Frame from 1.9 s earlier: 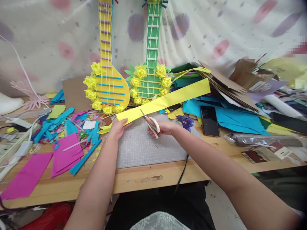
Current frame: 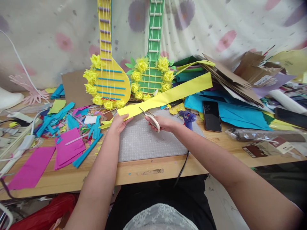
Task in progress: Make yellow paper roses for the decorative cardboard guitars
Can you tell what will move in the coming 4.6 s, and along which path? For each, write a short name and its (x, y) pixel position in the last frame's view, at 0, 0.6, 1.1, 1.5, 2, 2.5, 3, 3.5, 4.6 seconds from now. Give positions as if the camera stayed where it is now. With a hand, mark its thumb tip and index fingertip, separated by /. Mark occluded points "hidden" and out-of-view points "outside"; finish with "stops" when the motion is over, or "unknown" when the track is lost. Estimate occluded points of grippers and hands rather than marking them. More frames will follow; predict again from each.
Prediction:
white-handled scissors: (151, 119) (148, 117) (149, 117) (148, 116) (148, 117) (145, 116) (143, 114) (143, 114) (145, 127)
long yellow paper strip: (166, 97) (164, 98) (163, 98) (163, 98) (162, 99) (160, 100) (159, 100) (159, 100) (164, 100)
left hand: (129, 115)/(127, 107) (128, 115)/(127, 108) (128, 115)/(126, 107) (128, 114)/(126, 108) (127, 114)/(126, 108) (125, 114)/(124, 109) (124, 115)/(123, 110) (124, 115)/(123, 108) (137, 111)/(136, 108)
right hand: (144, 117)/(149, 125) (144, 108)/(146, 122) (142, 111)/(147, 121) (142, 112)/(147, 121) (144, 108)/(146, 122) (142, 105)/(144, 122) (140, 104)/(141, 121) (137, 109)/(142, 119) (148, 109)/(152, 106)

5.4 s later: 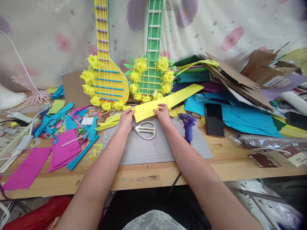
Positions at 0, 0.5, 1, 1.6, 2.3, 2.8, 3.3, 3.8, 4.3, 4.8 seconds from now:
long yellow paper strip: (166, 102) (165, 104) (164, 104) (160, 104) (159, 105) (159, 105) (156, 108) (147, 111) (141, 103) (139, 99)
left hand: (135, 111)/(136, 108) (129, 109)/(133, 109) (135, 113)/(135, 110) (131, 111)/(130, 106) (131, 112)/(131, 108) (133, 109)/(135, 109) (141, 109)/(143, 104) (131, 120)/(134, 115) (129, 119)/(130, 116) (127, 117)/(127, 116)
right hand: (154, 110)/(158, 106) (149, 111)/(154, 107) (149, 112)/(154, 108) (148, 109)/(151, 111) (150, 110)/(154, 108) (152, 112)/(158, 110) (152, 114)/(156, 110) (154, 103)/(158, 99) (147, 93)/(148, 91) (149, 133)/(147, 127)

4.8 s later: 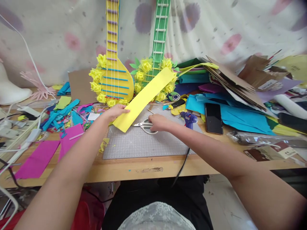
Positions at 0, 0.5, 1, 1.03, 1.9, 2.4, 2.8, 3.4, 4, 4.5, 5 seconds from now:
white-handled scissors: (146, 125) (155, 120) (152, 119) (153, 119) (152, 121) (152, 120) (151, 120) (151, 120) (150, 119) (148, 118) (150, 123)
long yellow paper strip: (144, 97) (142, 94) (142, 93) (143, 93) (145, 99) (145, 99) (145, 99) (144, 100) (145, 100) (145, 100) (155, 100)
left hand: (133, 113)/(132, 112) (129, 108)/(129, 108) (128, 106)/(131, 107) (128, 107)/(130, 107) (133, 113)/(134, 113) (133, 113)/(134, 113) (133, 113)/(134, 112) (132, 113)/(133, 113) (134, 114)/(135, 114) (132, 114)/(134, 113) (129, 113)/(131, 113)
right hand: (152, 129)/(150, 124) (155, 127)/(158, 126) (160, 116)/(151, 128) (160, 116)/(150, 128) (151, 124)/(153, 128) (150, 124)/(152, 127) (149, 124)/(153, 126) (148, 125)/(154, 126) (146, 121)/(152, 124) (144, 121)/(150, 123) (145, 125)/(151, 128)

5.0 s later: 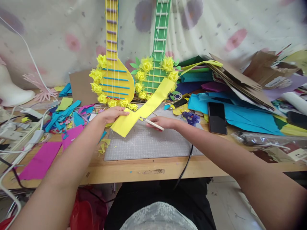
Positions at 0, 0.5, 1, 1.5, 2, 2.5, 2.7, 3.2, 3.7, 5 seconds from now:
white-handled scissors: (151, 123) (148, 128) (148, 128) (148, 128) (148, 128) (148, 128) (148, 128) (148, 128) (148, 128) (154, 110)
long yellow paper strip: (156, 100) (156, 100) (153, 101) (220, 47) (218, 65) stops
small folded yellow paper piece: (125, 122) (122, 115) (123, 117) (126, 117) (131, 120) (131, 116) (131, 115) (135, 110) (134, 109) (120, 105)
left hand: (129, 114)/(131, 113) (119, 107)/(121, 105) (118, 110)/(120, 108) (120, 110)/(122, 107) (125, 114)/(126, 111) (129, 113)/(131, 110) (130, 114)/(131, 111) (136, 109)/(135, 104) (136, 111)/(134, 108) (118, 108)/(117, 103)
right hand: (145, 126)/(152, 129) (151, 116)/(154, 112) (156, 102)/(156, 100) (220, 54)/(211, 54) (146, 93)/(149, 92) (136, 117)/(137, 114) (137, 116)/(138, 114) (141, 111)/(138, 104) (141, 112)/(138, 108) (154, 111)/(151, 112)

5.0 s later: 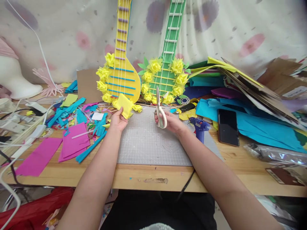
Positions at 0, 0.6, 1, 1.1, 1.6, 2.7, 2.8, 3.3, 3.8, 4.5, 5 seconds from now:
white-handled scissors: (160, 112) (158, 121) (157, 122) (157, 121) (158, 121) (155, 120) (155, 120) stops
small folded yellow paper piece: (124, 105) (124, 106) (125, 106) (125, 107) (126, 107) (132, 107) (133, 107) (132, 107) (132, 107) (138, 109) (139, 111)
left hand: (122, 107)/(122, 103) (123, 108)/(122, 104) (124, 108)/(124, 104) (124, 109)/(123, 104) (124, 108)/(124, 104) (130, 109)/(132, 105) (132, 109)/(133, 105) (131, 109)/(131, 105) (131, 110)/(131, 105) (137, 112)/(137, 107) (138, 112)/(138, 108)
right hand: (160, 114)/(156, 114) (160, 114)/(153, 129) (159, 115)/(152, 129) (160, 115)/(152, 129) (160, 115)/(153, 129) (159, 114)/(151, 127) (160, 113)/(151, 126) (158, 113)/(152, 125) stops

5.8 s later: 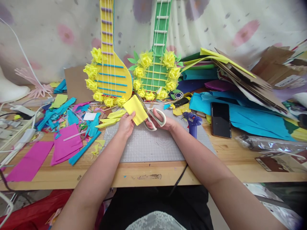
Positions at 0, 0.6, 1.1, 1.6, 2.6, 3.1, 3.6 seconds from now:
white-handled scissors: (151, 115) (155, 107) (152, 112) (152, 122) (150, 119) stops
small folded yellow paper piece: (135, 110) (136, 110) (132, 109) (122, 107) (126, 106) stops
left hand: (136, 112)/(136, 109) (135, 112)/(136, 110) (129, 111)/(130, 107) (120, 109)/(119, 105) (124, 109)/(124, 104) stops
right hand: (154, 108)/(147, 120) (155, 105)/(151, 112) (151, 110)/(148, 117) (157, 113)/(149, 131) (158, 109)/(146, 129) (156, 107)/(144, 125) (155, 108)/(145, 124)

